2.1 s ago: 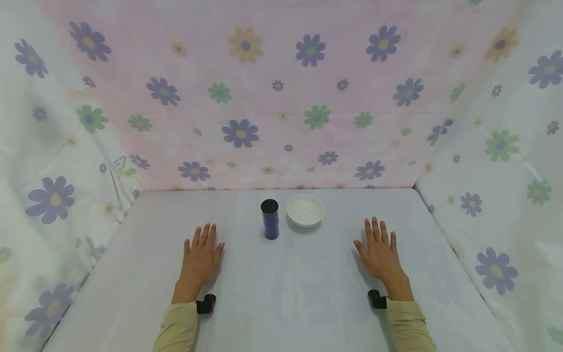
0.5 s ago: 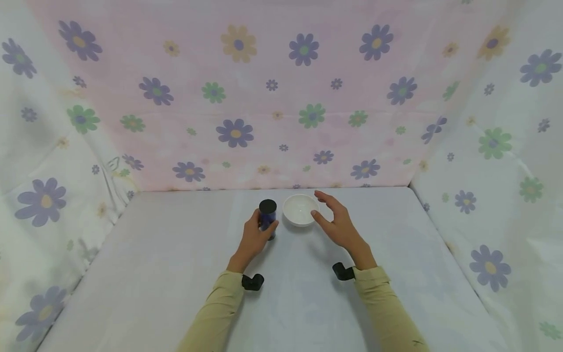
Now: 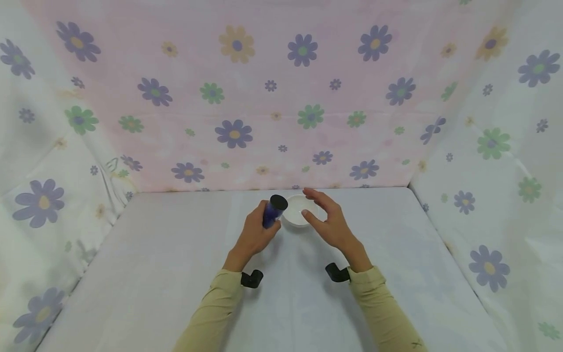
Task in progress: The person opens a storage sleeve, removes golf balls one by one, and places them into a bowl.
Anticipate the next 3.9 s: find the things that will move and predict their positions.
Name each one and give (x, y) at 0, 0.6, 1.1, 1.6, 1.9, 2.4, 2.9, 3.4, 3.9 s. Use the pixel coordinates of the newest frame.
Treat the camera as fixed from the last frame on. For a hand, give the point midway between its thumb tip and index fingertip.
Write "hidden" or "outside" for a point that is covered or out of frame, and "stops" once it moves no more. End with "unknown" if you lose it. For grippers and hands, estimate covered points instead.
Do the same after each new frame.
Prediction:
clear plastic storage sleeve: (272, 214) (276, 215) (276, 219) (277, 224) (278, 227) (278, 228) (278, 229) stops
black round cap: (279, 201) (286, 206) (287, 210) (288, 215) (287, 218) (286, 219) (286, 221) (288, 223) (291, 225)
blue golf ball: (274, 210) (279, 212) (280, 217) (281, 222) (281, 225) (281, 226) (281, 228) stops
blue golf ball: (269, 219) (273, 220) (273, 223) (274, 228) (273, 230) (273, 232) stops
left hand: (272, 213) (275, 219) (276, 225) (277, 230) (277, 232) (277, 236) (278, 237) (277, 240) (277, 242)
right hand: (298, 201) (281, 205) (279, 212) (281, 216) (282, 219) (281, 219) (280, 221) stops

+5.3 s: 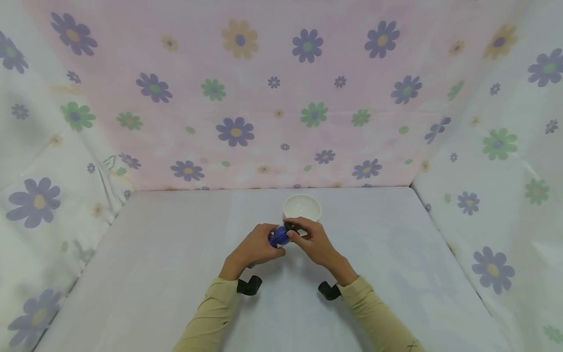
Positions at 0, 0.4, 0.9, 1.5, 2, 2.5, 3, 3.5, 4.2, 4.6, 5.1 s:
black round cap: (290, 227) (292, 228) (294, 228) (302, 230) (318, 233) (331, 230) (334, 223) stops
right hand: (280, 227) (284, 226) (289, 227) (296, 227) (312, 229) (324, 224) (329, 216) (334, 216) (316, 224) (298, 232) (287, 234)

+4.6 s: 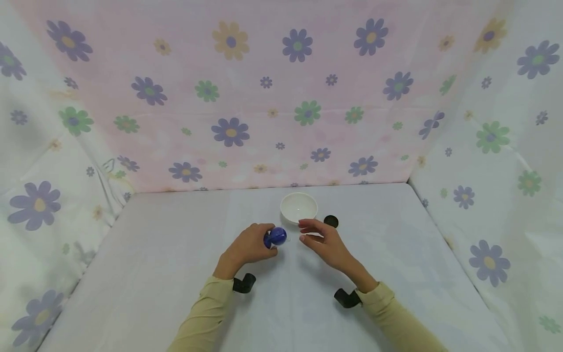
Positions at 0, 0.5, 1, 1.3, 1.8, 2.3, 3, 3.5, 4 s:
blue golf ball: (279, 236) (283, 238) (286, 237) (286, 237) (287, 235) (286, 235) (292, 233) (296, 232) (299, 232)
blue golf ball: (268, 240) (271, 242) (271, 243) (271, 241) (270, 239) (269, 236) (276, 233) (278, 232) (267, 234)

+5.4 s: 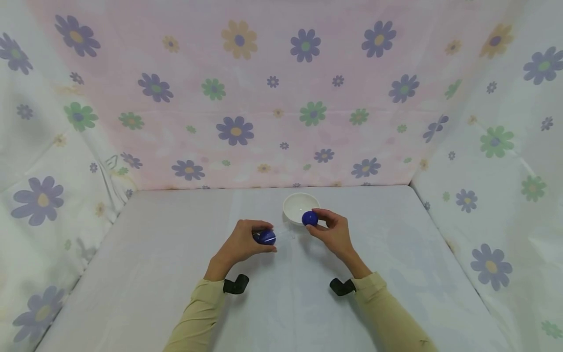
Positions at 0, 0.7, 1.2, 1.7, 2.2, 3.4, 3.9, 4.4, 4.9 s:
blue golf ball: (310, 219) (305, 207) (301, 209) (299, 209) stops
blue golf ball: (267, 237) (268, 238) (268, 238) (267, 238) (267, 238) (268, 236) (267, 233) (268, 233) (284, 233)
right hand: (303, 220) (298, 208) (294, 208) (291, 208) (291, 209) (288, 223) (286, 230) stops

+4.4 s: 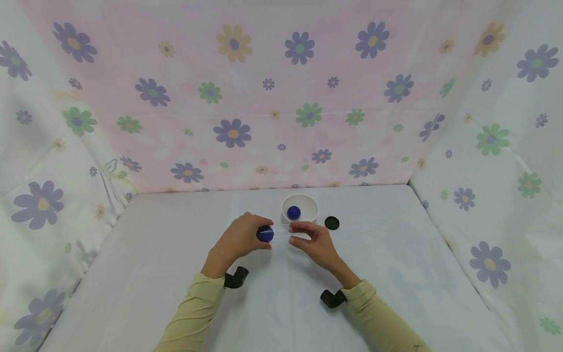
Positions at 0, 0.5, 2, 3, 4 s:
blue golf ball: (266, 234) (281, 234) (295, 235) (309, 217) (304, 211)
blue golf ball: (261, 234) (264, 234) (275, 236) (253, 243) (250, 244)
right hand: (284, 233) (283, 234) (289, 236) (303, 217) (298, 210)

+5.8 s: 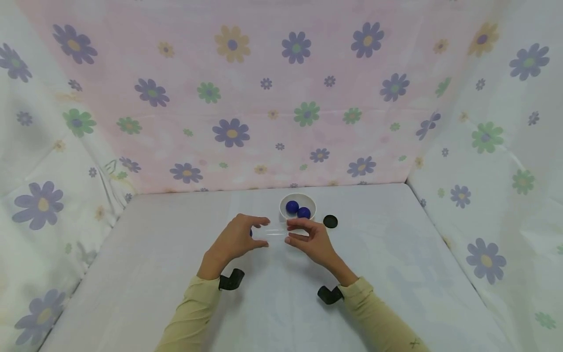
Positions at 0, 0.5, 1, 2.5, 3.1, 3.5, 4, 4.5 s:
blue golf ball: (251, 233) (255, 230) (258, 228) (300, 223) (304, 206) (303, 202) stops
right hand: (281, 232) (279, 231) (278, 231) (295, 224) (299, 207) (297, 202) stops

